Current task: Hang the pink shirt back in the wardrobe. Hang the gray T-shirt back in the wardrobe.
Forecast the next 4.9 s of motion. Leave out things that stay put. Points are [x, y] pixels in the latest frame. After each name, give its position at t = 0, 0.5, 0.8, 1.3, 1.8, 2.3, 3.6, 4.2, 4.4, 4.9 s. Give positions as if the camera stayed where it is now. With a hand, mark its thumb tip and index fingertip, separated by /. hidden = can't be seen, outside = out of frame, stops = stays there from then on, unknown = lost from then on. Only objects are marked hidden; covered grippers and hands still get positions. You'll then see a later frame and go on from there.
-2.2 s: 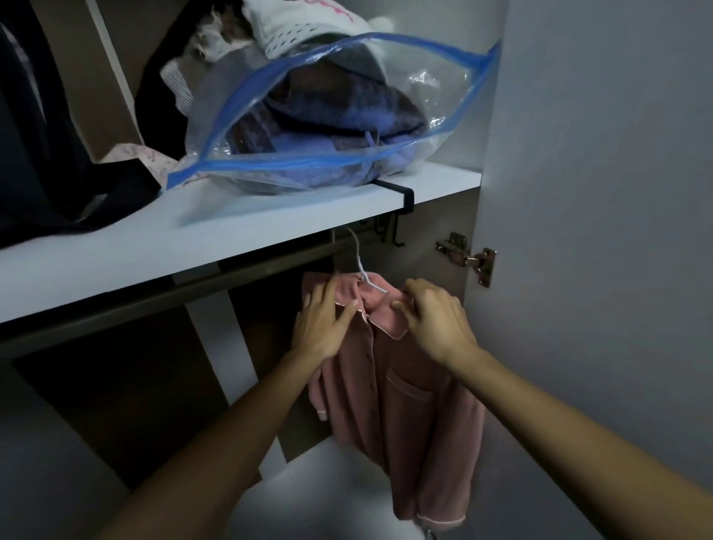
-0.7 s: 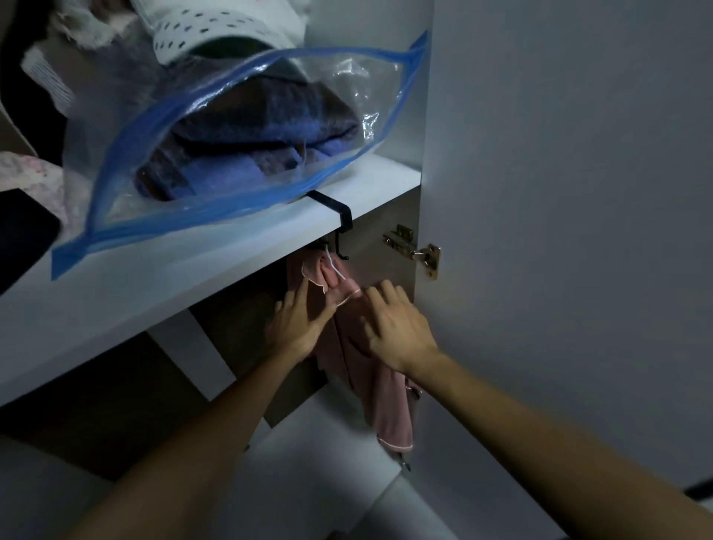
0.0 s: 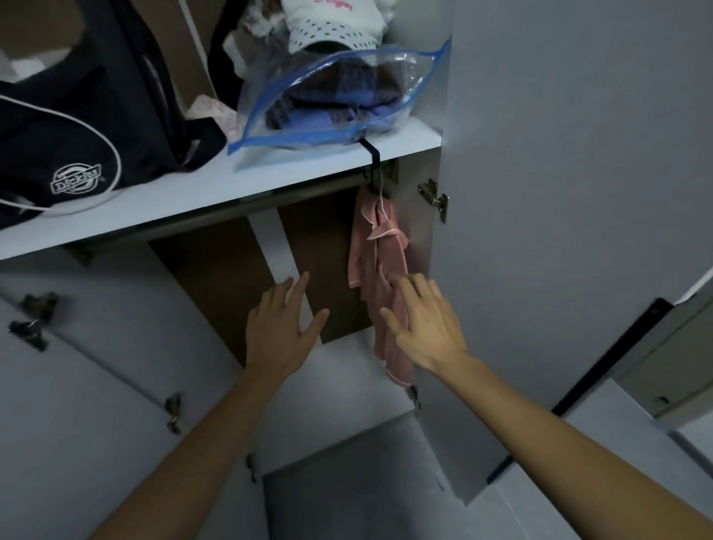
left hand: [324, 307]/[303, 275] [226, 428]/[190, 392] outside unknown
right hand: [385, 308]/[394, 279] [289, 404]/[289, 358] outside/[204, 490] unknown

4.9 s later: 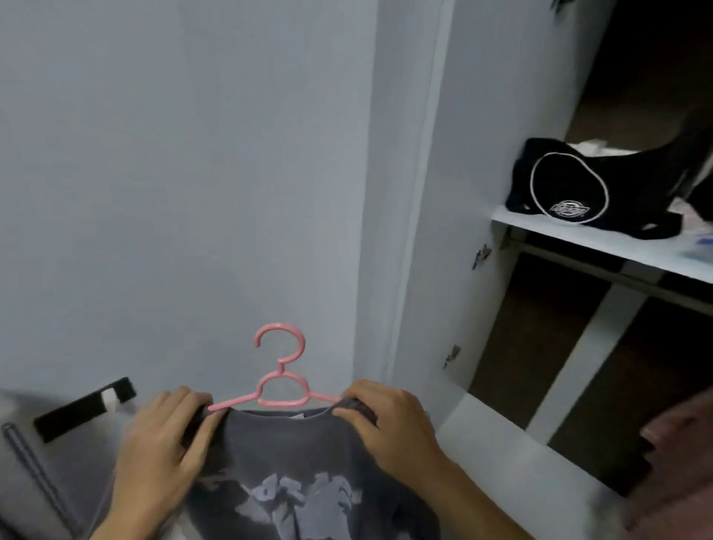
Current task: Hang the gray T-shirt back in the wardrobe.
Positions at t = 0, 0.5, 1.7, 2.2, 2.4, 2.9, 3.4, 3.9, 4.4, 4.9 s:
gray printed T-shirt on a pink hanger: [295, 495] [470, 515] [656, 477] [688, 459] [696, 458] outside outside outside stops
left hand: [217, 407]/[209, 412] [459, 404]/[453, 406] [681, 369]/[674, 371] outside outside outside outside outside [632, 370]/[615, 341] [475, 349]/[457, 321]
right hand: [336, 405]/[341, 409] [560, 458]/[562, 464] outside outside outside outside outside outside [676, 400]/[694, 386] [509, 359]/[513, 343]

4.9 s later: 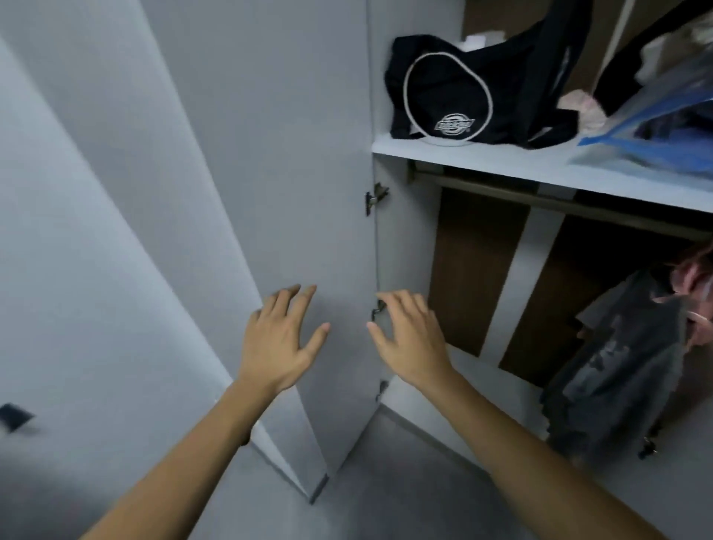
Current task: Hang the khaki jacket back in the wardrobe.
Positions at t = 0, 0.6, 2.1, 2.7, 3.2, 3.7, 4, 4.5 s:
left hand: [326, 322]/[311, 289] outside outside outside unknown
right hand: [372, 323]/[381, 301] outside outside outside outside outside outside outside

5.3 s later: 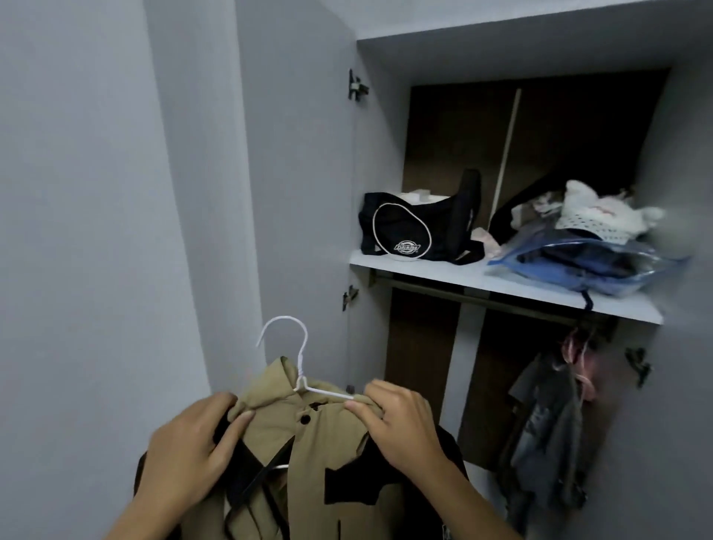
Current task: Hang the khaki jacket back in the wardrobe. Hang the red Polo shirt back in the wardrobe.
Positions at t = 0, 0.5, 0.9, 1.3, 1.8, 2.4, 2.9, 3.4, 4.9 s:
khaki and black jacket on a white hanger: [306, 490] [440, 475] [476, 459] [496, 447] [511, 437] [526, 431] [533, 441] [532, 432] hidden
left hand: [248, 413]/[233, 424] [418, 369]/[405, 375] [469, 358]/[461, 362] [502, 355]/[501, 345] [528, 349]/[529, 341] [556, 343]/[546, 335] [566, 358]/[555, 350] [560, 357]/[551, 343] outside
right hand: [348, 398]/[372, 414] [491, 398]/[513, 422] [522, 399]/[537, 417] [543, 391]/[557, 408] [540, 366]/[549, 380] [559, 355]/[565, 366] [565, 367]/[574, 368] [561, 374]/[572, 375] outside/[184, 495]

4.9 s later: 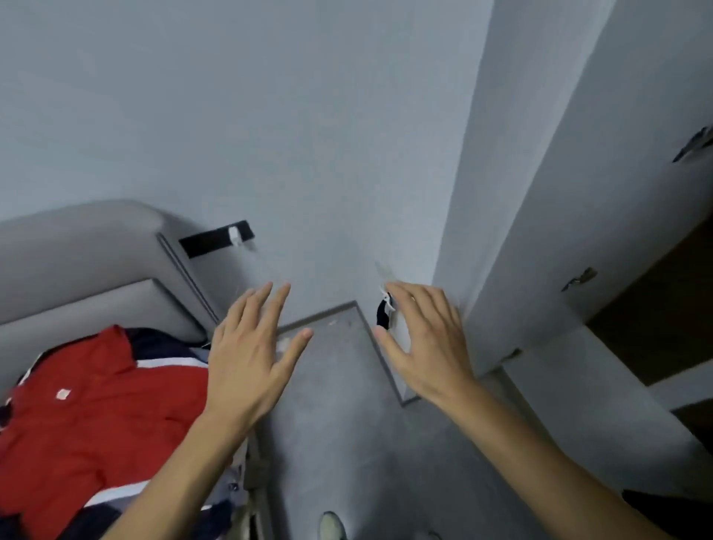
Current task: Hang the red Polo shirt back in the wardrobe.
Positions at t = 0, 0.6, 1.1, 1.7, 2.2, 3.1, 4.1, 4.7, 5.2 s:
red polo shirt on a pale hanger: [100, 423] [100, 423] [100, 423] [100, 423] [95, 424] outside [361, 422] [667, 528] outside
left hand: [305, 328]/[284, 287] outside outside outside [7, 464]/[8, 483] outside [307, 350]/[296, 355] [711, 396]/[659, 367] outside
right hand: [380, 324]/[390, 287] [81, 457]/[74, 407] outside outside [16, 412]/[15, 400] outside [430, 391]/[455, 353] outside outside

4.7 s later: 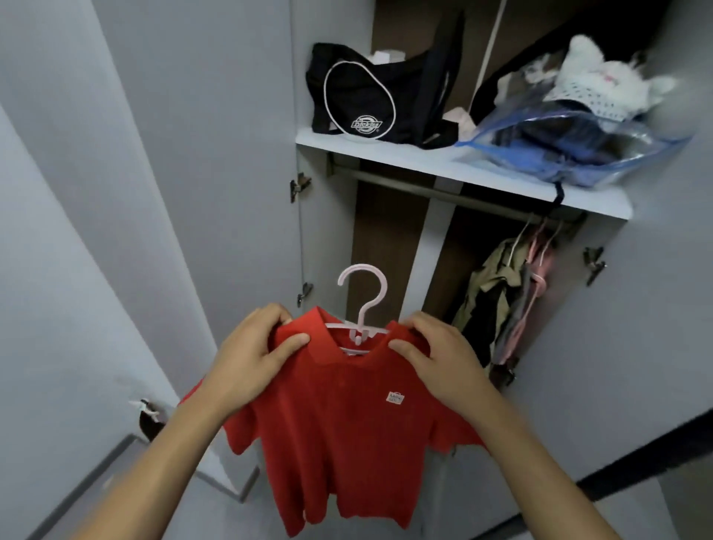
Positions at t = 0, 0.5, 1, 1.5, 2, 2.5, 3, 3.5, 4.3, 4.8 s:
red polo shirt on a pale hanger: [345, 423] [379, 362] [425, 355] [455, 339] [469, 321] [478, 315] [475, 319] [476, 327] [468, 315] [468, 315]
left hand: [306, 334]/[288, 332] [364, 271]/[365, 274] [427, 255]/[426, 257] [454, 243]/[451, 245] [474, 232]/[474, 220] [492, 226]/[487, 218] [498, 231]/[491, 230] [502, 234]/[492, 230] [404, 267]/[393, 250] [223, 335]/[200, 309]
right hand: [389, 337]/[398, 341] [423, 301]/[432, 309] [471, 290]/[480, 289] [485, 273]/[496, 272] [487, 244]/[498, 244] [493, 242]/[504, 243] [491, 242]/[502, 243] [498, 248]/[521, 242] [441, 280]/[458, 260] [278, 330]/[284, 298]

